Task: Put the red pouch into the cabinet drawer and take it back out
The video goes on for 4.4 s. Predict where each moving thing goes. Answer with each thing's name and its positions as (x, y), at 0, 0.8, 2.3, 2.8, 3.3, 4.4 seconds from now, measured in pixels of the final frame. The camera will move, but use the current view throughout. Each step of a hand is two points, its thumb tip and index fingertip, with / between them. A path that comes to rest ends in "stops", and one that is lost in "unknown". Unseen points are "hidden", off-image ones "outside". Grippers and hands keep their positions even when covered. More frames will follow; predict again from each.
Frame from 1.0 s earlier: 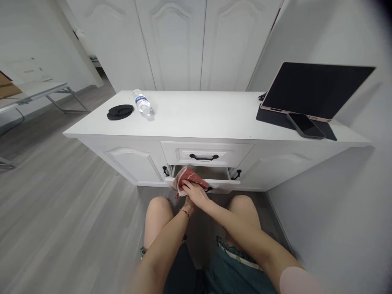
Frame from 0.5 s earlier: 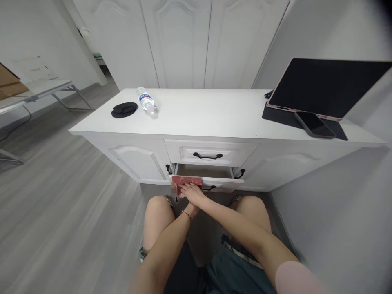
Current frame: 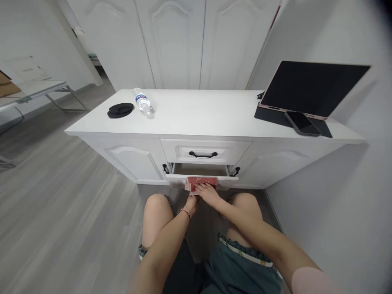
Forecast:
red cloth pouch with white lettering: (201, 184) (221, 185) (198, 193) (187, 192) (178, 186) (205, 186)
right hand: (199, 192)/(194, 189) (220, 194)/(214, 188) (201, 189)/(204, 190) (193, 191)/(194, 188) (186, 187)/(187, 183) (217, 183)/(217, 180)

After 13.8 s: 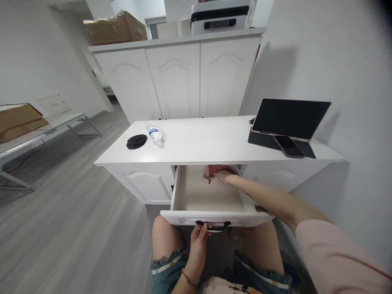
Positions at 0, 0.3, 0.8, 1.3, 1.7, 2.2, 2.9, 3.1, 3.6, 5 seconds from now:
red cloth pouch with white lettering: (215, 172) (218, 176) (219, 192) (216, 202) (198, 201) (193, 199) (209, 189) (213, 187) (223, 184) (201, 189)
right hand: (219, 178)/(213, 178) (222, 184)/(217, 185) (227, 202)/(223, 204) (221, 215)/(213, 215) (202, 216)/(193, 213) (194, 206)/(188, 207) unknown

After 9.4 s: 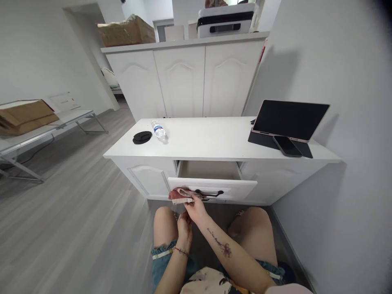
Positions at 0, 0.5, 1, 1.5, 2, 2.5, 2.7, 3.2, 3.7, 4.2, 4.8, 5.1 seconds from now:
red cloth pouch with white lettering: (184, 195) (191, 193) (206, 194) (228, 195) (236, 197) (223, 211) (221, 225) (218, 227) (215, 219) (213, 233) (211, 234) (212, 236)
white drawer with black handle: (211, 181) (211, 181) (211, 181) (210, 181) (210, 179) (209, 175) (208, 172) stops
left hand: (188, 212)/(188, 211) (191, 212)/(191, 212) (197, 203)/(195, 203) (202, 194)/(201, 195) (207, 191)/(204, 194) (207, 183)/(203, 186) (206, 178)/(202, 182) (206, 170)/(202, 175) (204, 188)/(205, 190) (198, 218)/(208, 222) (199, 225)/(208, 226) (197, 227)/(207, 228)
right hand: (191, 193)/(190, 190) (203, 197)/(199, 187) (218, 202)/(216, 191) (239, 200)/(240, 190) (243, 201)/(247, 196) (230, 211)/(231, 210) (223, 220)/(224, 220) (220, 223)/(220, 222) (226, 222)/(223, 218) (227, 222)/(222, 221) (226, 227)/(222, 231) (226, 230)/(228, 235)

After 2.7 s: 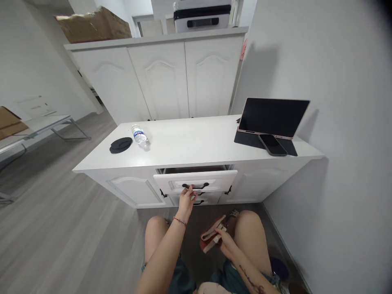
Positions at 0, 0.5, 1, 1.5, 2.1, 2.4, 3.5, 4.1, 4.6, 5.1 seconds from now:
red cloth pouch with white lettering: (212, 234) (209, 236) (204, 231) (202, 249) (200, 249) (201, 252) (206, 214) (219, 208) (222, 204) (230, 211)
white drawer with black handle: (198, 194) (198, 194) (198, 194) (198, 194) (198, 194) (198, 194) (198, 194) (197, 192) (196, 194) (197, 207)
left hand: (193, 186)/(189, 190) (193, 177)/(189, 182) (191, 196)/(193, 199) (186, 233)/(196, 236) (188, 239)/(197, 239) (185, 242)/(196, 242) (200, 207)/(198, 202) (193, 191)/(191, 193) (192, 196)/(191, 200) (194, 212)/(191, 217)
right hand: (214, 229)/(215, 228) (211, 232)/(212, 230) (216, 234)/(212, 228) (216, 234)/(211, 233) (215, 240)/(212, 243) (215, 244)/(218, 248) (219, 203)/(214, 201) (223, 203)/(218, 202) (226, 203)/(223, 200) (236, 209)/(232, 207)

